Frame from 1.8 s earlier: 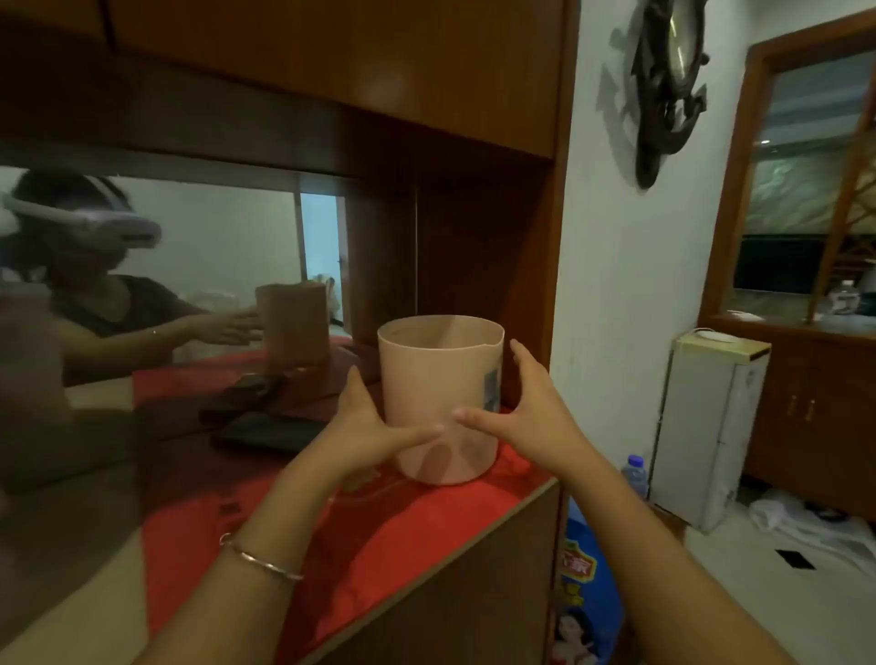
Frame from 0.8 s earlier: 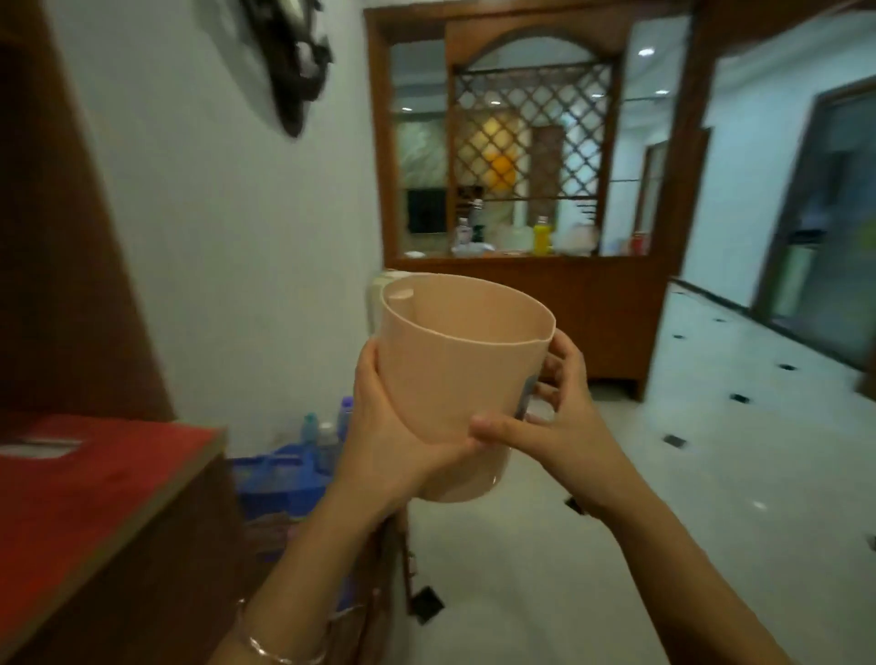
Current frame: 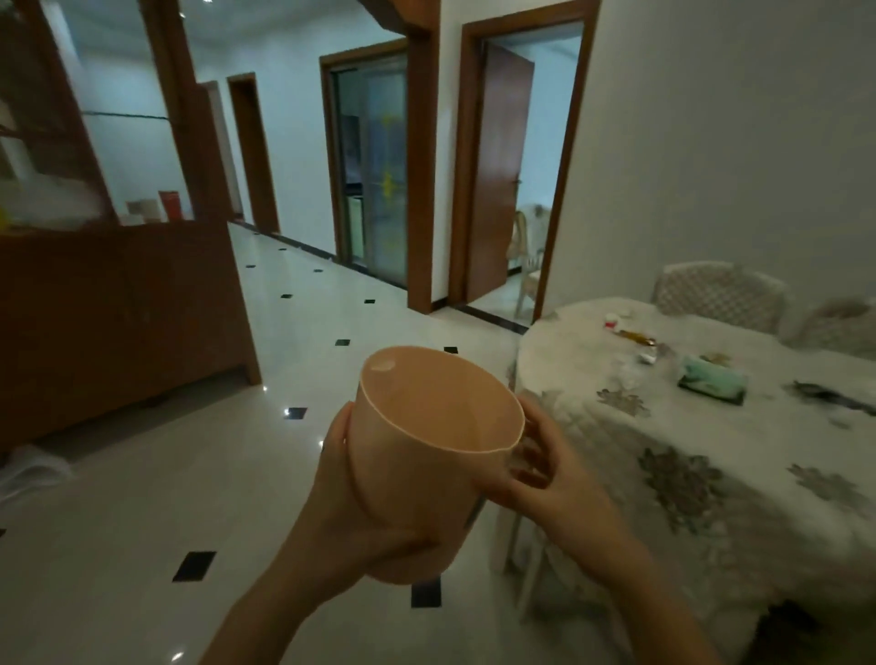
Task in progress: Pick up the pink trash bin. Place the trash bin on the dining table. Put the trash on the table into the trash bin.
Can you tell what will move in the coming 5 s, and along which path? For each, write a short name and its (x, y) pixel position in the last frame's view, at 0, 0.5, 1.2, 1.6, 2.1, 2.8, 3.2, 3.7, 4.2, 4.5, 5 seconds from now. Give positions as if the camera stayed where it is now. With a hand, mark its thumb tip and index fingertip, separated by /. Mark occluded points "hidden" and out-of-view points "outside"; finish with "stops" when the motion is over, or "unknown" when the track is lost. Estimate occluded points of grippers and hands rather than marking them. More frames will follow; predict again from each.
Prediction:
pink trash bin: (433, 459) (446, 304) (505, 275) (532, 284) (557, 280) (585, 274) (589, 273) (589, 274) (582, 270) stops
white pouch with red cap: (610, 325) (610, 325) (610, 325) (610, 325) (610, 325) (616, 334) (616, 334) (605, 267) (576, 304) (574, 293) (574, 293)
right hand: (468, 474)/(504, 380) (464, 307)/(487, 275) (511, 276)/(532, 255) (531, 281)/(560, 265) (575, 295)/(596, 293) (610, 324)/(628, 326) (612, 324)/(617, 325) (595, 255)/(602, 250) (579, 283)/(585, 285) (612, 284)/(622, 284) (620, 311)/(621, 312)

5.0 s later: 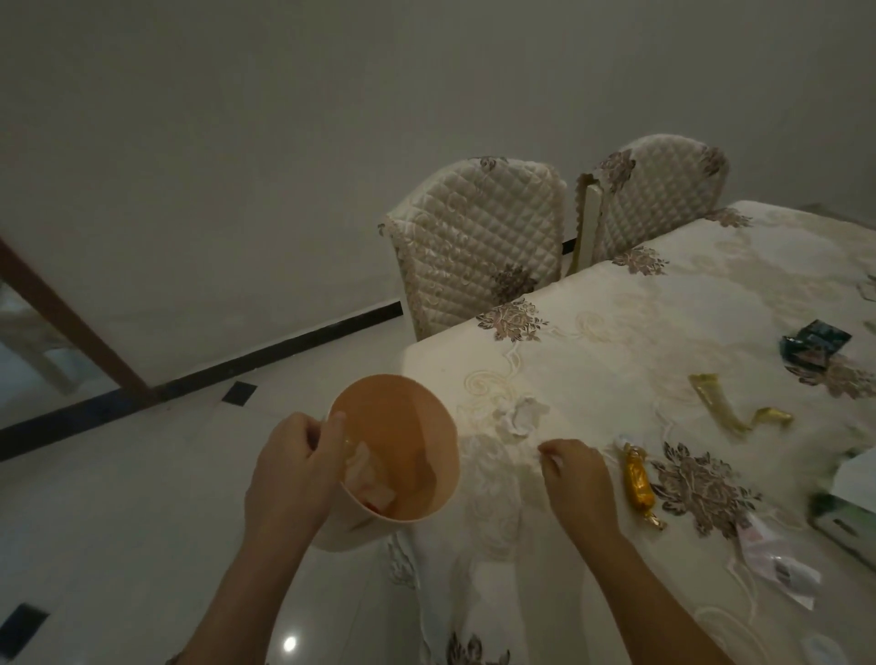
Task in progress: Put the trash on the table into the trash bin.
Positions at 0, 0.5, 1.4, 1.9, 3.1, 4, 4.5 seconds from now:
pink trash bin: (387, 458) (388, 429) (505, 437) (562, 480) (584, 437) (548, 426) (630, 517)
crumpled white tissue: (550, 462) (504, 419) hidden hidden hidden hidden hidden
small crumpled white paper: (521, 417) (504, 405) hidden hidden hidden hidden hidden
shiny gold candy wrapper: (639, 481) (639, 481) (629, 471) (515, 493) (505, 477) (505, 477) hidden
pale pink printed wrapper: (780, 561) (780, 561) (780, 561) (780, 561) (722, 503) (664, 398) hidden
small silvery white bottle cap: (629, 447) (629, 447) (629, 447) (629, 447) (629, 447) (678, 434) hidden
left hand: (336, 407)/(333, 436) (337, 388)/(334, 418) (459, 378)/(445, 413) (524, 410)/(504, 440) (552, 389)/(525, 412) (510, 378)/(490, 402) (586, 438)/(561, 469)
right hand: (550, 455)/(541, 448) (495, 417)/(508, 398) (627, 491)/(643, 479) (536, 498)/(534, 486) (717, 515)/(722, 499) (650, 402)/(664, 381) (580, 547)/(560, 479)

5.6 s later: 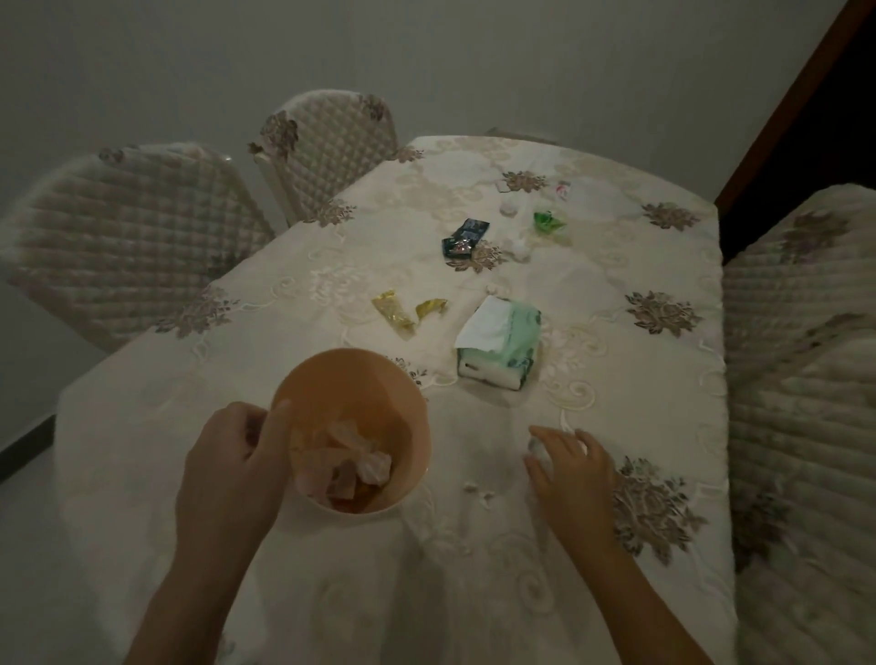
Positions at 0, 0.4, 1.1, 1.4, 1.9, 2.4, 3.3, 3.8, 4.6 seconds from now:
pink trash bin: (352, 433) (374, 450) (339, 479) (346, 481) (333, 469) (272, 372) (274, 338) (282, 435) outside
large white tissue wad: (542, 450) (524, 454) (495, 461) (372, 434) (320, 433) (282, 432) (282, 432) hidden hidden
long yellow wrapper: (394, 313) (394, 313) (394, 313) (394, 313) (394, 313) (394, 313) (391, 292) (264, 447) outside
small yellow wrapper piece: (431, 307) (431, 307) (431, 307) (431, 307) (431, 307) (431, 307) (412, 295) hidden hidden
left hand: (284, 401)/(283, 432) (309, 419)/(303, 453) (270, 444)/(267, 467) (279, 435)/(275, 472) (265, 426)/(264, 464) (199, 345)/(207, 384) (210, 318)/(219, 352) (211, 395)/(214, 443) outside
right hand: (526, 460)/(527, 442) (514, 483)/(504, 452) (491, 464)/(489, 458) (351, 452)/(349, 439) (322, 478)/(320, 456) (397, 336)/(414, 320) (410, 291)/(405, 283) (302, 424)/(283, 416) outside

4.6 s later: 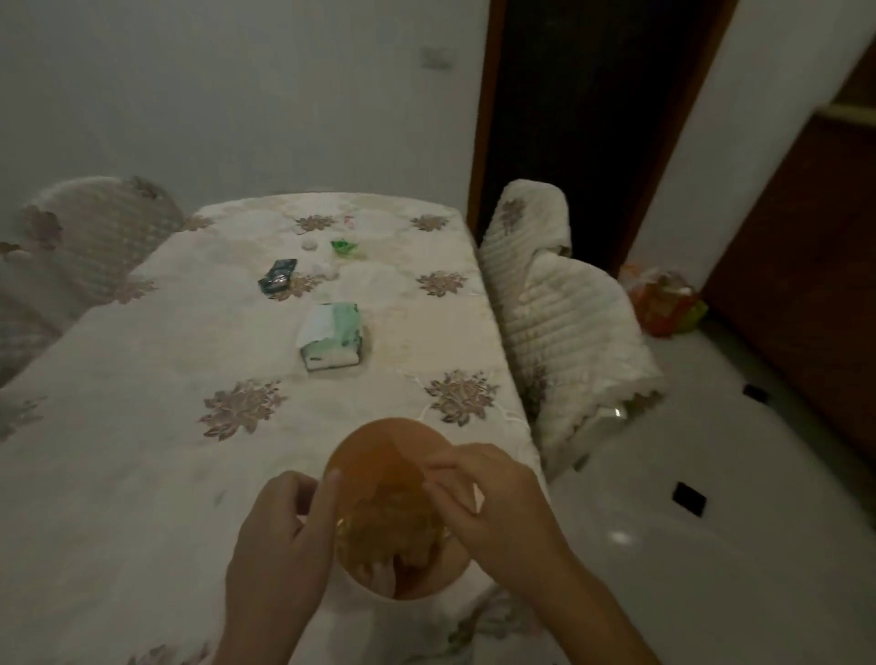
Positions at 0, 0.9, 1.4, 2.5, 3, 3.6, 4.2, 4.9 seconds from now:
pink trash bin: (398, 509) outside (782, 248) (565, 157) (477, 140) (406, 137) (395, 156) (393, 168)
left hand: (333, 461)/(331, 504) (859, 352)/(852, 381) (756, 222)/(751, 239) (550, 146)/(552, 157) (466, 132)/(470, 141) (411, 126)/(415, 142) (410, 146)/(413, 156) (410, 157)/(412, 167)
right hand: (426, 483)/(415, 465) outside (870, 260)/outside (588, 151)/(584, 137) (487, 138)/(478, 123) (398, 136)/(379, 132) (356, 175)/(338, 171) (355, 217)/(359, 221)

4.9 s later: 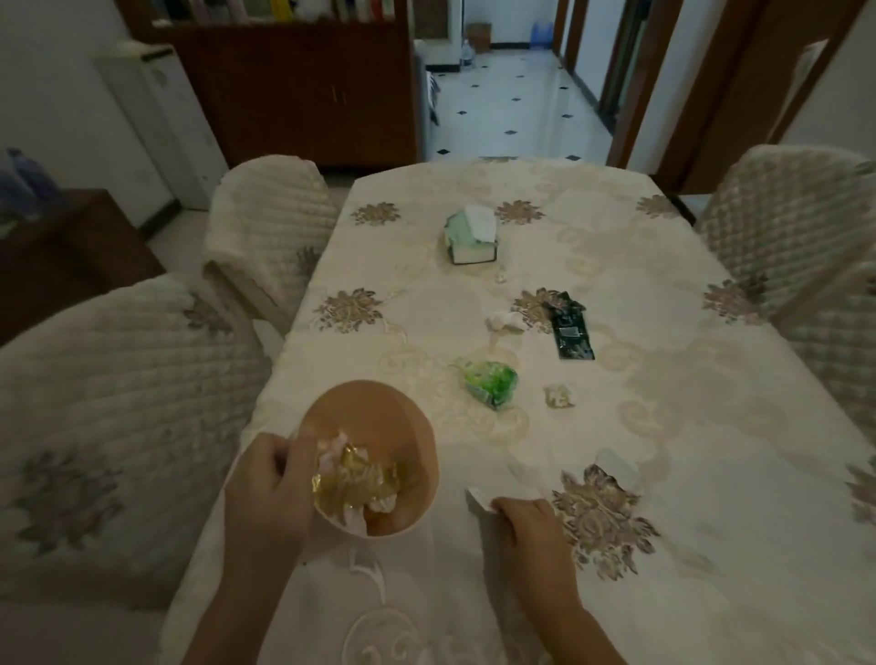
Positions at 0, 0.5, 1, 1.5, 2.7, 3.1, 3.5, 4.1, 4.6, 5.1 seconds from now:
pink trash bin: (365, 461) (404, 459) (445, 430) (422, 414) (403, 389) (404, 357) (421, 330) (427, 316) stops
clear wrapper with red print: (482, 500) (379, 466) (398, 343) stops
flat whitish wrapper scrap: (616, 468) (616, 468) (598, 456) hidden (419, 334) stops
small crumpled paper ball: (558, 396) (558, 396) (558, 396) (568, 391) (422, 305) stops
bright green wrapper: (490, 383) (490, 383) (490, 383) (490, 383) (490, 383) (479, 373) (503, 311) (494, 324) (549, 314) (542, 323)
twisted white tissue: (504, 324) (504, 324) (504, 324) (504, 324) (504, 324) (504, 324) hidden hidden hidden (546, 314)
long dark green packet: (572, 335) (572, 335) (572, 335) (572, 335) (572, 335) (572, 335) (572, 335) (572, 335) (566, 343) (552, 326)
left hand: (305, 421)/(300, 466) (350, 411)/(344, 448) (388, 390)/(383, 427) (369, 388)/(363, 420) (341, 363)/(347, 399) (349, 333)/(356, 365) (371, 305)/(379, 336) (382, 291)/(388, 324) stops
right hand: (499, 536)/(485, 516) (405, 450)/(401, 406) (602, 470)/(610, 443) (561, 381)/(574, 353) (457, 329)/(457, 317) (477, 381)/(489, 346) (493, 313)/(505, 291) (500, 329)/(491, 313) (555, 322)/(563, 304) (554, 327)/(553, 312)

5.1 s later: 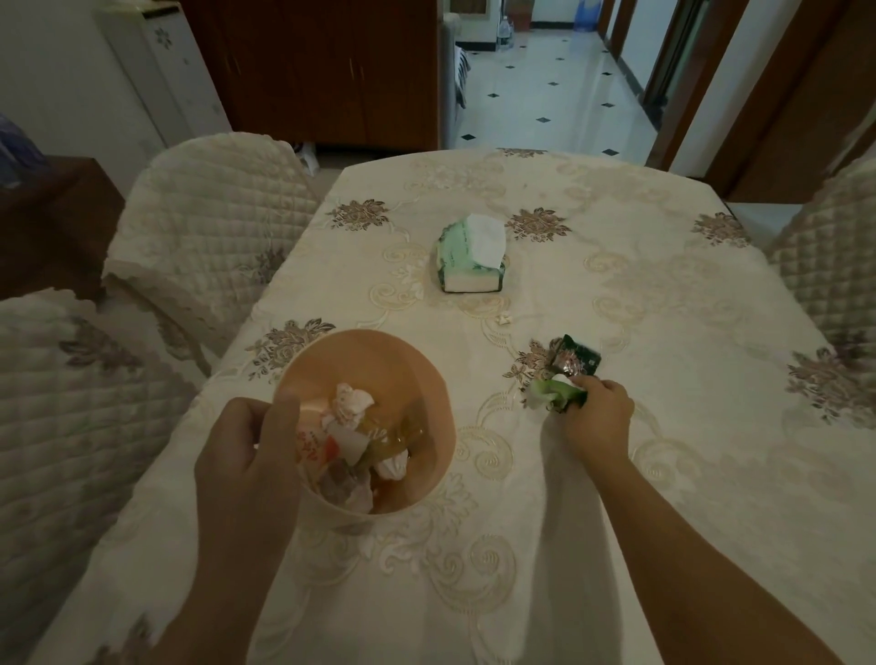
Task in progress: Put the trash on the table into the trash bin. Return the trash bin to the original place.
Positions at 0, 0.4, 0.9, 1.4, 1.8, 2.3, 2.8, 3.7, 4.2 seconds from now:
pink trash bin: (363, 426) (359, 427) (361, 440) (346, 479) (378, 399) (369, 358) (356, 359) outside hidden
bright green wrapper: (554, 394) (553, 398) (569, 337) (346, 498) (377, 409) stops
twisted white tissue: (561, 380) (565, 387) (534, 333) (439, 347) (349, 360) stops
long dark green packet: (567, 417) (549, 402) (519, 378) (337, 476) (365, 378) stops
small dark green packet piece: (574, 358) (574, 358) (574, 358) (574, 358) (563, 359) (539, 316) (505, 311) outside hidden
left hand: (283, 384)/(293, 431) (276, 388)/(291, 435) (275, 397)/(272, 456) (261, 428)/(260, 489) (297, 358)/(297, 413) (301, 319)/(304, 354) (286, 326)/(293, 357) outside unknown
right hand: (571, 404)/(572, 380) (577, 406)/(572, 385) (557, 347)/(567, 318) (329, 504)/(338, 408) (554, 372)/(567, 352) (540, 316)/(538, 326) (512, 315)/(510, 318) outside unknown

